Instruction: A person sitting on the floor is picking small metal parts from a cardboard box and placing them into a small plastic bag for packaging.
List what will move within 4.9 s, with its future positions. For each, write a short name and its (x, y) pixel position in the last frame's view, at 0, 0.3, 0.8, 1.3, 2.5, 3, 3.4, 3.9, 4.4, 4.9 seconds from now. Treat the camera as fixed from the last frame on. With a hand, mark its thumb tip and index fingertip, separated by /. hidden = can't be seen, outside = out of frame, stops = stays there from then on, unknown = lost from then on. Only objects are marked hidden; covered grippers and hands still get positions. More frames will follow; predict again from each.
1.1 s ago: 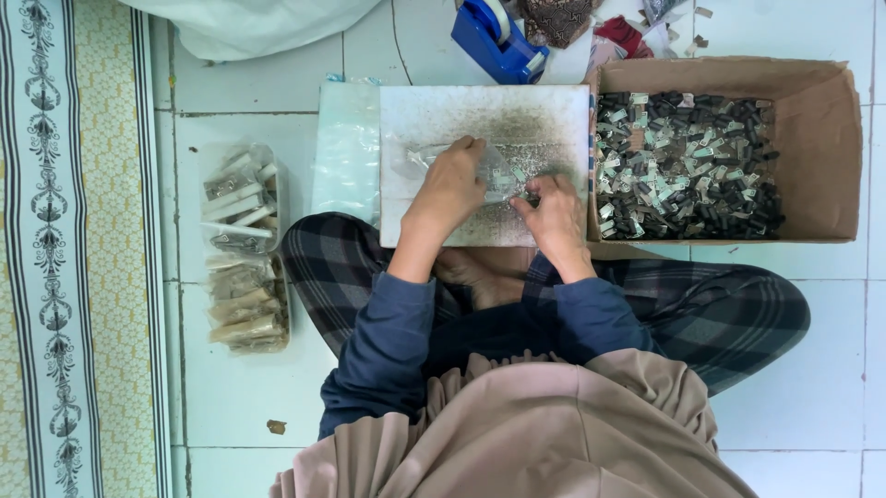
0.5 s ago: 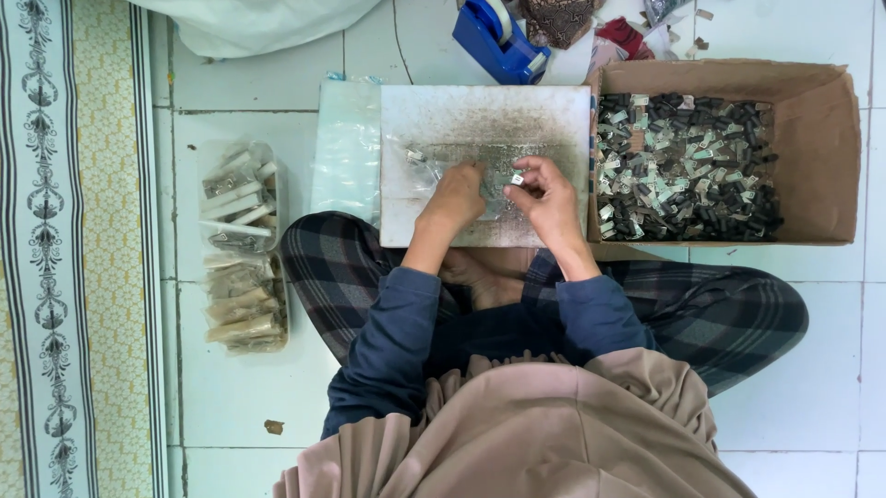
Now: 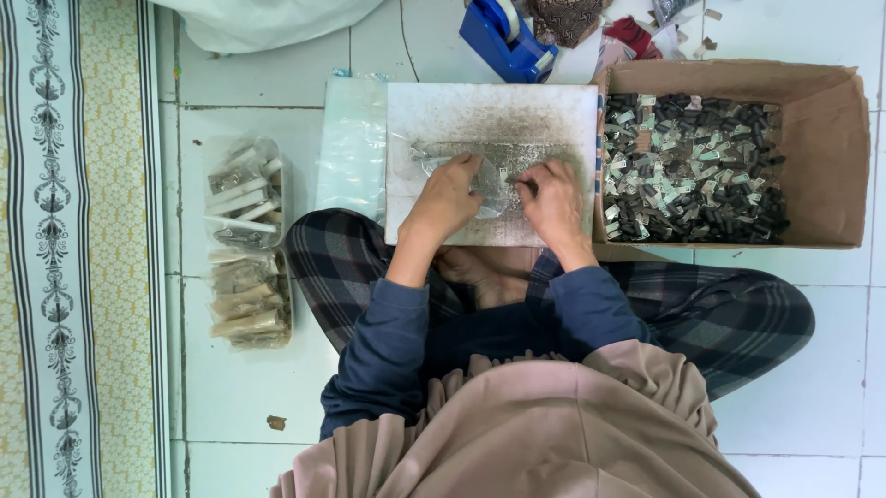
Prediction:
small clear plastic bag: (461, 173) (460, 171) (453, 158) (496, 160) (481, 150) (478, 78) (454, 96) (479, 92) (499, 207) (509, 220)
left hand: (472, 196)/(477, 159) (474, 192)/(476, 157) (434, 179)/(443, 115) (477, 169)/(485, 122) (454, 134)/(450, 76) (369, 142)/(349, 100) (376, 172)/(372, 144) (373, 181)/(371, 158) (402, 185)/(402, 163) (516, 192)/(525, 174)
right hand: (519, 186)/(523, 179) (509, 175)/(512, 165) (507, 179)/(512, 171) (521, 135)/(526, 126) (498, 132)/(502, 97) (485, 116)/(477, 107) (485, 105)/(486, 105) (509, 65)/(503, 66) (516, 219)/(508, 209) (526, 247)/(521, 233)

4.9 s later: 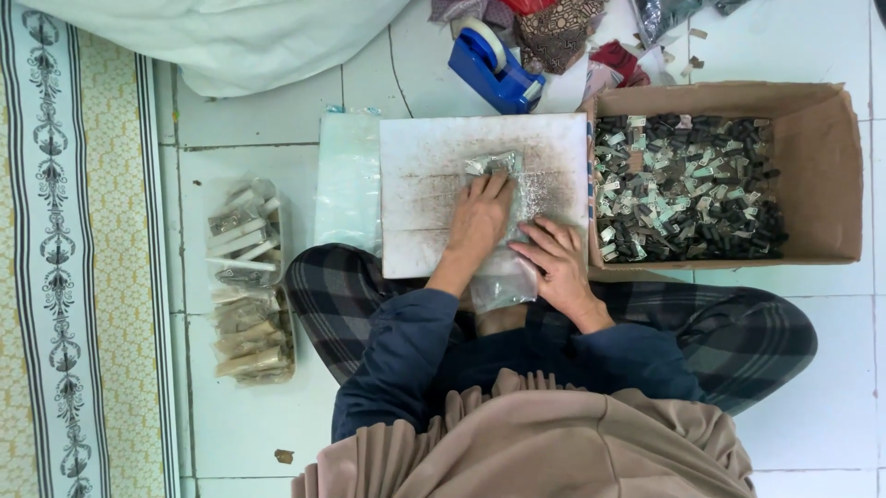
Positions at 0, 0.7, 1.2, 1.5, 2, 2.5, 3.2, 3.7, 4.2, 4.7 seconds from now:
small clear plastic bag: (500, 228) (500, 225) (489, 217) (493, 203) (484, 203) (486, 206) (487, 201) stops
left hand: (506, 200)/(513, 182) (495, 208)/(495, 196) (490, 271)/(471, 218) (486, 266)/(474, 217) (461, 236)/(449, 206) (509, 263)/(488, 211) (489, 250)/(489, 224) (474, 229)/(473, 223) (469, 217)/(475, 215) (477, 234)/(478, 219)
right hand: (517, 254)/(511, 241) (518, 255)/(510, 244) (522, 235)/(513, 215) (532, 214)/(541, 192) (522, 219)/(513, 207) (516, 228)/(504, 202) (492, 252)/(497, 216) (506, 220)/(505, 212) (516, 213)/(508, 210) (515, 225)/(513, 213)

